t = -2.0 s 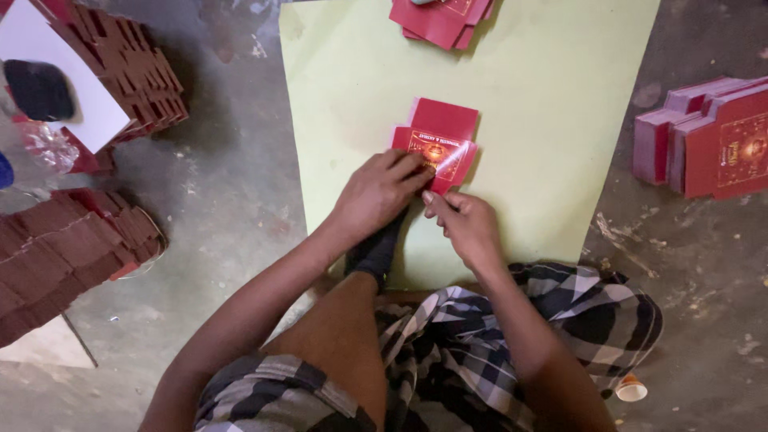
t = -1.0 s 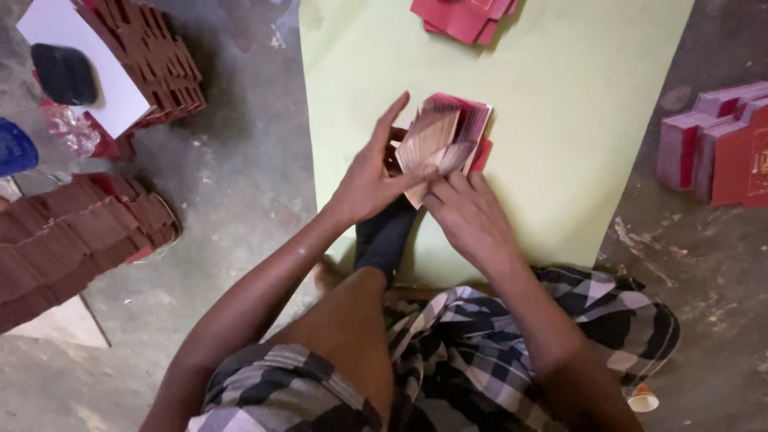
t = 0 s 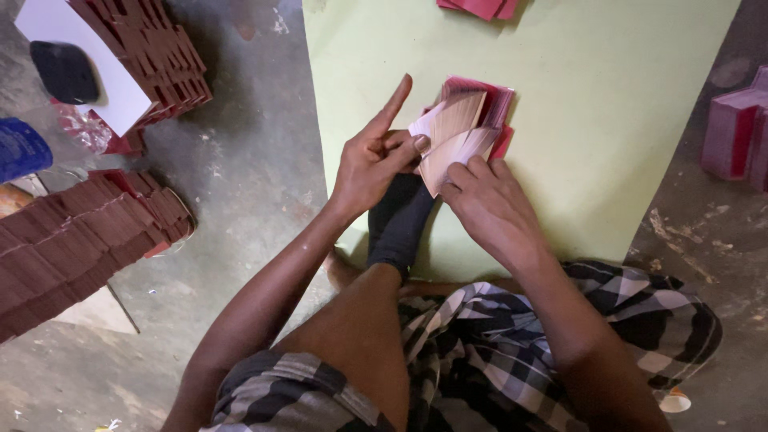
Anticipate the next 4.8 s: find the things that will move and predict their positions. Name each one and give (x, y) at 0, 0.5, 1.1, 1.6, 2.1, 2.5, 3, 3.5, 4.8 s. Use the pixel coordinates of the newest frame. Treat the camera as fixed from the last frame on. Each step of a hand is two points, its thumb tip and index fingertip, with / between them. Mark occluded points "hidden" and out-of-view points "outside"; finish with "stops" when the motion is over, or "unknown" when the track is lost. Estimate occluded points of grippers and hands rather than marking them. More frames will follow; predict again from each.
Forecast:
left hand: (422, 142)/(406, 81) (420, 139)/(410, 86) (424, 133)/(427, 99) (429, 126)/(433, 94) (435, 124)/(442, 94) (437, 122)/(441, 90) (442, 122)/(448, 87) (445, 120)/(448, 85) (447, 145)/(451, 104)

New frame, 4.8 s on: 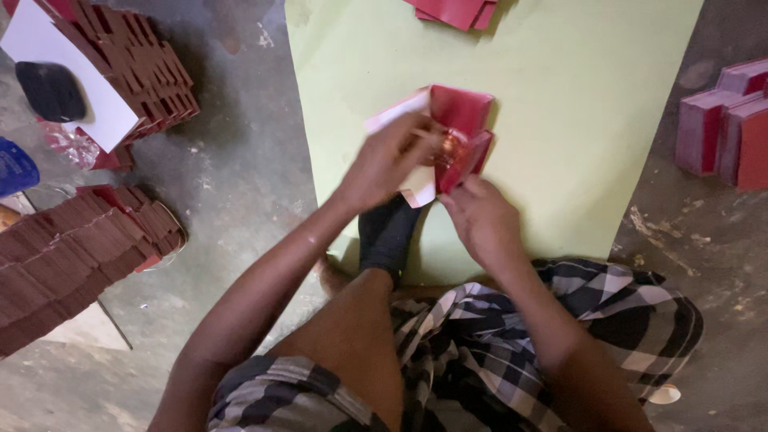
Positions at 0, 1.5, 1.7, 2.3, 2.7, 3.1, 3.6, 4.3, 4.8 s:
left hand: (438, 150)/(441, 111) (422, 135)/(428, 99) (425, 130)/(430, 93) (435, 133)/(434, 89) (433, 186)/(447, 173) (439, 198)/(456, 169) (444, 138)/(413, 65) (427, 158)/(427, 112) (439, 177)/(451, 139)
right hand: (449, 202)/(448, 196) (449, 207)/(442, 200) (447, 207)/(443, 200) (447, 205)/(442, 198) (457, 192)/(466, 201) (456, 198)/(456, 213) (451, 212)/(444, 204) (445, 209)/(453, 198) (445, 200)/(445, 197)

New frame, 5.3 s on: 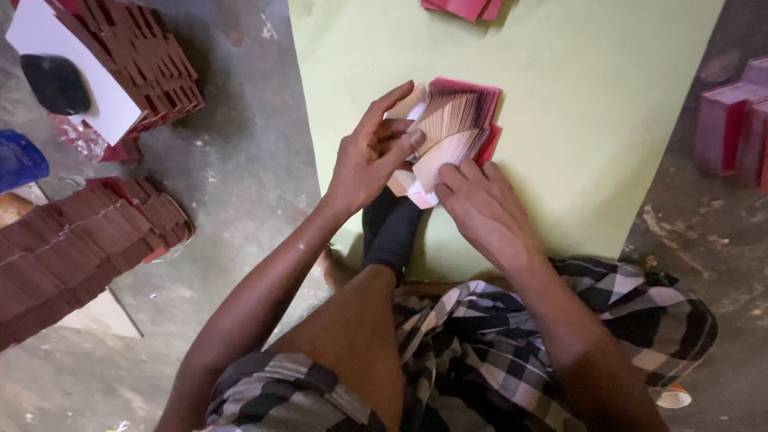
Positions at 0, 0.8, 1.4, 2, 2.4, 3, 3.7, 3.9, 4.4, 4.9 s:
left hand: (419, 140)/(407, 86) (419, 139)/(411, 88) (426, 129)/(429, 94) (436, 124)/(439, 90) (439, 123)/(436, 88) (432, 119)/(430, 88) (432, 120)/(429, 89) (433, 122)/(430, 92) (432, 122)/(426, 92) (428, 121)/(424, 92)
right hand: (449, 203)/(445, 197) (449, 203)/(445, 195) (447, 203)/(444, 196) (446, 202)/(443, 196) (447, 202)/(443, 197) (454, 209)/(460, 198) (487, 158)/(504, 142) (477, 159)/(507, 113) (481, 153)/(513, 105) (489, 150)/(508, 126)

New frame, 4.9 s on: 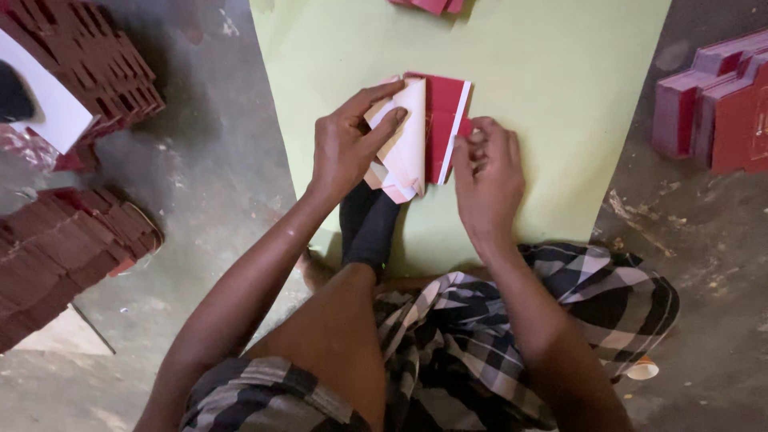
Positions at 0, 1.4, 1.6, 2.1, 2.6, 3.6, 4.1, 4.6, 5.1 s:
stack of red printed paper envelope blanks: (422, 133) (425, 136) (424, 135) (428, 130) (450, 137) (434, 142) (430, 143) (436, 133) (435, 142)
left hand: (402, 116)/(396, 88) (403, 117)/(398, 88) (404, 114)/(398, 85) (423, 149)/(380, 62) (432, 156)/(416, 129) (384, 156)/(412, 121) (398, 155)/(391, 72) (409, 151)/(419, 105) (409, 139)/(410, 103)
right hand: (462, 145)/(479, 121) (448, 154)/(447, 139) (441, 159)/(445, 141) (445, 161)/(444, 136) (491, 138)/(504, 110) (466, 182)/(491, 121) (452, 153)/(468, 120) (447, 152)/(517, 84) (445, 145)/(477, 88)

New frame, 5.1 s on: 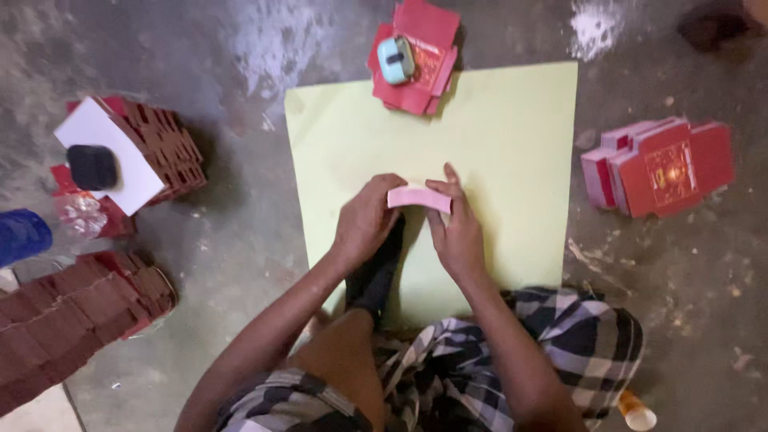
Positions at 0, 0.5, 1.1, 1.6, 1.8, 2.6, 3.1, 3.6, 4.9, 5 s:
stack of red printed paper envelope blanks: (419, 200) (412, 206) (386, 240) (383, 248) (385, 249) (397, 206) (423, 194) (421, 196) (414, 194) (413, 198)
left hand: (400, 199)/(399, 173) (398, 214)/(396, 186) (371, 240)/(370, 234) (353, 254)/(384, 224) (356, 254)/(389, 220) (374, 206)/(375, 197) (403, 190)/(376, 171) (403, 193)/(379, 160) (402, 228)/(415, 206) (403, 228)/(416, 207)
right hand: (427, 203)/(445, 162) (426, 216)/(437, 186) (418, 271)/(420, 231) (411, 272)/(411, 236) (409, 265)/(411, 236) (445, 217)/(449, 197) (447, 205)/(450, 186) (456, 210)/(452, 194) (418, 238)/(425, 252) (416, 239)/(421, 256)

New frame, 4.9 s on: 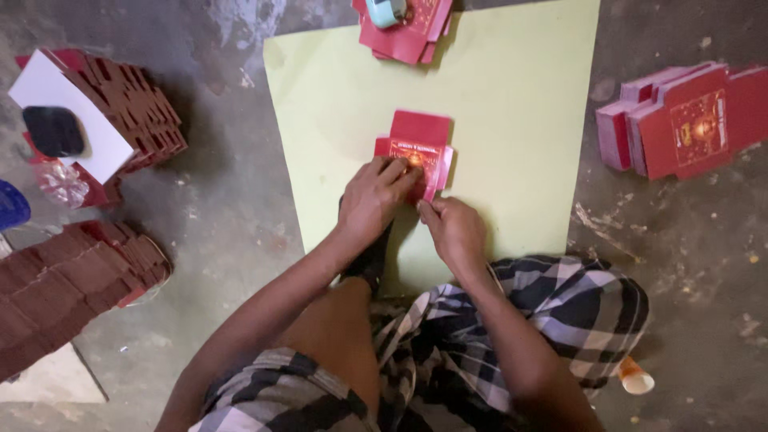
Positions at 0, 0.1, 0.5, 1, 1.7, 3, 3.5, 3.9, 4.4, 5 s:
left hand: (404, 195)/(418, 172) (405, 195)/(419, 172) (400, 200)/(415, 175) (396, 194)/(405, 174) (403, 203)/(416, 177) (379, 175)/(359, 133) (382, 171)/(380, 144) (385, 168)/(384, 142) (385, 162)/(387, 138) (389, 158)/(391, 133)
right hand: (421, 206)/(429, 220) (419, 206)/(425, 224) (411, 212)/(423, 223) (405, 216)/(412, 221) (413, 216)/(421, 223) (416, 221)/(409, 216) stops

